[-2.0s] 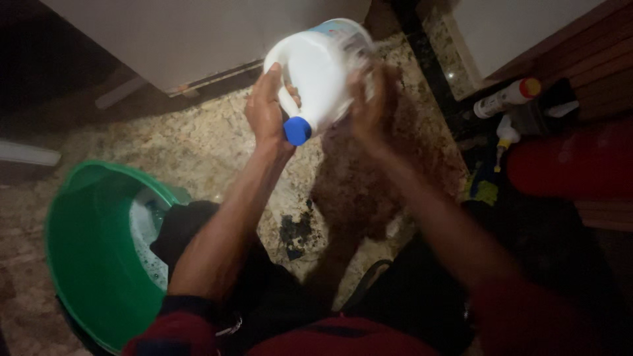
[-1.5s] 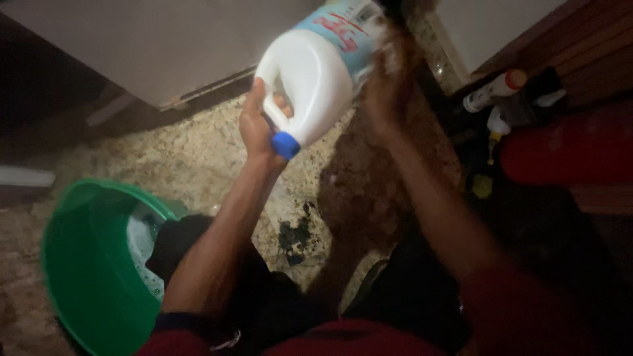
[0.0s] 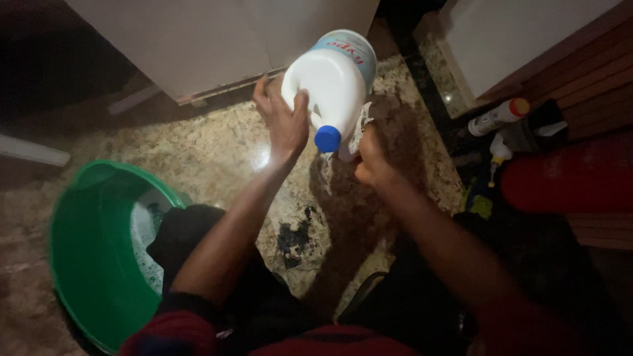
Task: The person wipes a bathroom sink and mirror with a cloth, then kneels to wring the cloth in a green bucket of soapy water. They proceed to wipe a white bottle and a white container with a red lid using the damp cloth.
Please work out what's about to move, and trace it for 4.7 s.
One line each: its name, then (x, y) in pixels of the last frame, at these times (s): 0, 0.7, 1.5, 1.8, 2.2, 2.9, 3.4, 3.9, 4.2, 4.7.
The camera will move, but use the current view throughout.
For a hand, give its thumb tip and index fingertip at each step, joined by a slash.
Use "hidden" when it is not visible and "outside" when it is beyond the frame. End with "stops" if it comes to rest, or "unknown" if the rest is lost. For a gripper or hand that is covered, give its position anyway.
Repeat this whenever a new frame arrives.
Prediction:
white bleach jug with blue cap: (331, 81) (320, 148) (300, 100) (295, 90) (308, 108) (301, 96) (311, 109) (291, 76) (292, 69) (317, 101)
frayed white cloth: (356, 133) (338, 88) (334, 99) (331, 134) (324, 110) (339, 153) (348, 81) (315, 126) (346, 103) (328, 113)
left hand: (302, 91)/(280, 76) (308, 88)/(306, 113) (281, 78)/(278, 88) (272, 72)/(272, 77) (294, 85)/(296, 88) (269, 71)/(274, 78) (262, 70)/(272, 74) (211, 69)/(234, 71) (214, 63)/(235, 62) (288, 77)/(292, 79)
right hand: (364, 121)/(344, 120) (351, 113)/(356, 81) (319, 153)/(303, 125) (338, 132)/(337, 104) (321, 150)/(308, 139) (334, 140)/(323, 130) (356, 102)/(357, 90) (318, 151)/(310, 142) (355, 114)/(351, 94) (341, 124)/(333, 107)

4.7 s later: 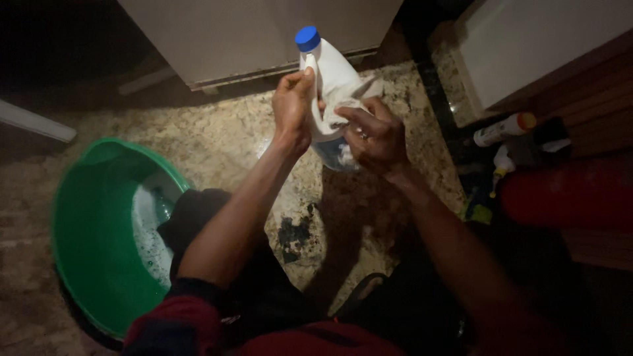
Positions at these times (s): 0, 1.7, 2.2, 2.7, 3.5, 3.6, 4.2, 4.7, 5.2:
white bleach jug with blue cap: (332, 97) (343, 92) (345, 102) (307, 99) hidden hidden hidden hidden hidden
frayed white cloth: (343, 109) (368, 128) (369, 130) (327, 127) (224, 37) (212, 26) (316, 124) (428, 82) (430, 85)
white cabinet door: (213, 38) (213, 38) (224, 54) (132, 62) (108, 28) (108, 19) (191, 29) (247, 66) (247, 66)
steel wool scourer: hidden hidden hidden hidden hidden hidden hidden (493, 199) (472, 195)
left hand: (307, 70)/(309, 73) (298, 22)/(288, 12) (241, 9)/(243, 16) (214, 78)/(177, 64) (214, 83)/(192, 73) (216, 76)/(191, 68) (203, 24)/outside (337, 121)/(326, 115) (349, 169)/(341, 164)
right hand: (356, 121)/(349, 103) (363, 99)/(376, 91) (363, 101)/(378, 88) (318, 99)/(332, 87) outside (213, 4)/outside (308, 120)/(313, 105) (408, 101)/(426, 82) (414, 103)/(427, 85)

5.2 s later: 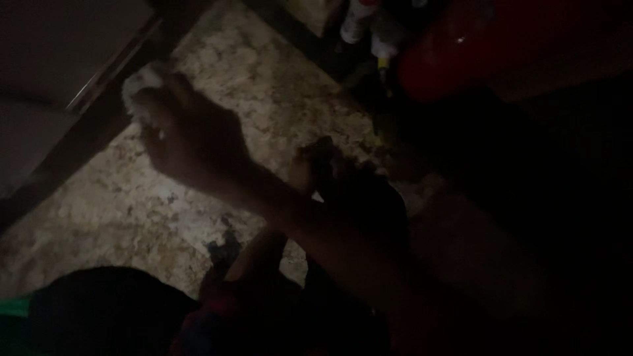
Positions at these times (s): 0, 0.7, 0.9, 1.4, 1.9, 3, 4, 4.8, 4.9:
frayed white cloth: (146, 89) (218, 86) (210, 91) (164, 109) (154, 123) (156, 121) (179, 110) (242, 53) (277, 37)
white cabinet door: (28, 143) (28, 143) (28, 143) (28, 143) outside outside outside outside outside
steel wool scourer: (320, 153) (210, 165) (196, 159) (116, 183) outside outside hidden hidden hidden
left hand: (236, 160)/(228, 158) (231, 149)/(217, 149) (239, 139)/(231, 127) (175, 137)/(160, 130) (43, 91)/(9, 75) (35, 103)/(3, 99) (45, 98)/(23, 104) (235, 161)/(235, 143) (222, 166)/(219, 145)
right hand: (147, 123)/(140, 94) (209, 56)/(204, 37) (198, 63)/(194, 42) (153, 91)/(149, 70) (131, 110)/(124, 86) (139, 111)/(131, 87) (166, 110)/(158, 89) (233, 33)/outside (271, 4)/outside

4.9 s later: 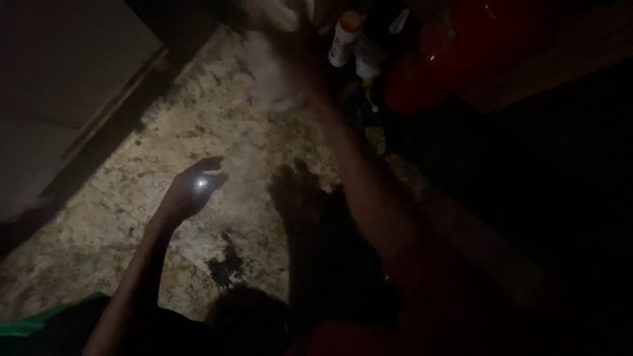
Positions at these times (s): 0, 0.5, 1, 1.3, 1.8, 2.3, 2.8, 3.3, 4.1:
frayed white cloth: (272, 59) (245, 84) (208, 118) outside outside outside outside outside outside
white canister with red lid: (343, 40) (334, 50) (179, 130) (94, 129) (86, 126) (73, 121) (44, 96) outside (57, 102)
left hand: (223, 177)/(220, 159) (191, 224)/(185, 192) (171, 173)/(122, 141) (35, 165)/(58, 145) outside/(14, 150) outside outside outside outside/(21, 162)
right hand: (266, 31)/(274, 10) (298, 28)/(301, 0) (180, 92)/(157, 59) (12, 108)/outside outside outside outside outside outside

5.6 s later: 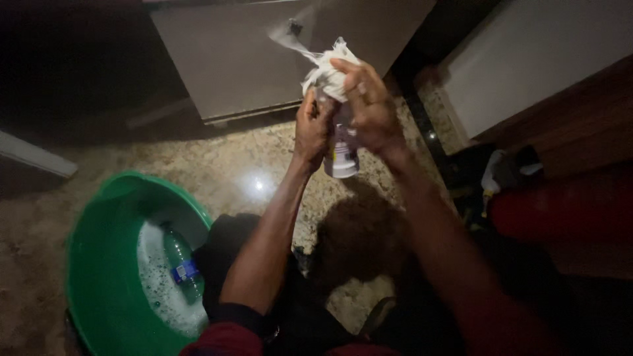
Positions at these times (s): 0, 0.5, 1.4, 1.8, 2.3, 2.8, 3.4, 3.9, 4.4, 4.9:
frayed white cloth: (331, 71) (390, 98) (373, 182) (402, 143) (418, 134) (435, 132) (390, 158) (371, 154) (375, 160) (381, 131)
white canister with red lid: (339, 129) (367, 117) (365, 106) (359, 101) (398, 136) (411, 133) (384, 123) (358, 124) (353, 137) (299, 95)
left hand: (335, 102)/(336, 85) (385, 143)/(367, 97) (366, 115)/(344, 87) (376, 124)/(348, 101) (398, 170)/(384, 138) (398, 146)/(393, 139) (324, 121)/(323, 112) (374, 121)/(340, 109) (364, 109)/(352, 109) (306, 86)/(283, 71)
right hand: (349, 82)/(341, 67) (396, 97)/(390, 90) (384, 138)/(359, 145) (417, 129)/(409, 125) (423, 109)/(417, 104) (442, 106)/(412, 106) (365, 153)/(360, 149) (355, 160)/(371, 140) (354, 166)/(346, 163) (378, 114)/(375, 111)

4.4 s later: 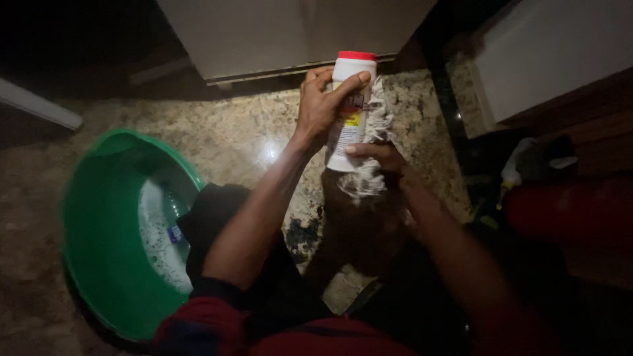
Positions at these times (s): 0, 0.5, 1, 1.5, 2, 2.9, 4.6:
frayed white cloth: (374, 138) (386, 106) (298, 13) (299, 11) (251, 105) (373, 156) (388, 132)
white canister with red lid: (350, 111) (286, 58) (248, 51) (321, 123) (372, 127) (261, 32) outside
white cabinet door: (237, 36) (237, 36) (237, 36) (235, 26) (217, 59) (182, 83) (182, 83)
left hand: (361, 79)/(352, 79) (290, 48)/(272, 28) (271, 38)/(231, 25) (349, 136)/(335, 95) (378, 142)/(363, 113) (281, 23)/(248, 12) outside
right hand: (349, 143)/(342, 139) (382, 86)/(382, 83) (316, 32)/outside (318, 18)/outside (251, 107)/(255, 76) (378, 156)/(383, 128) (392, 122)/(399, 114)

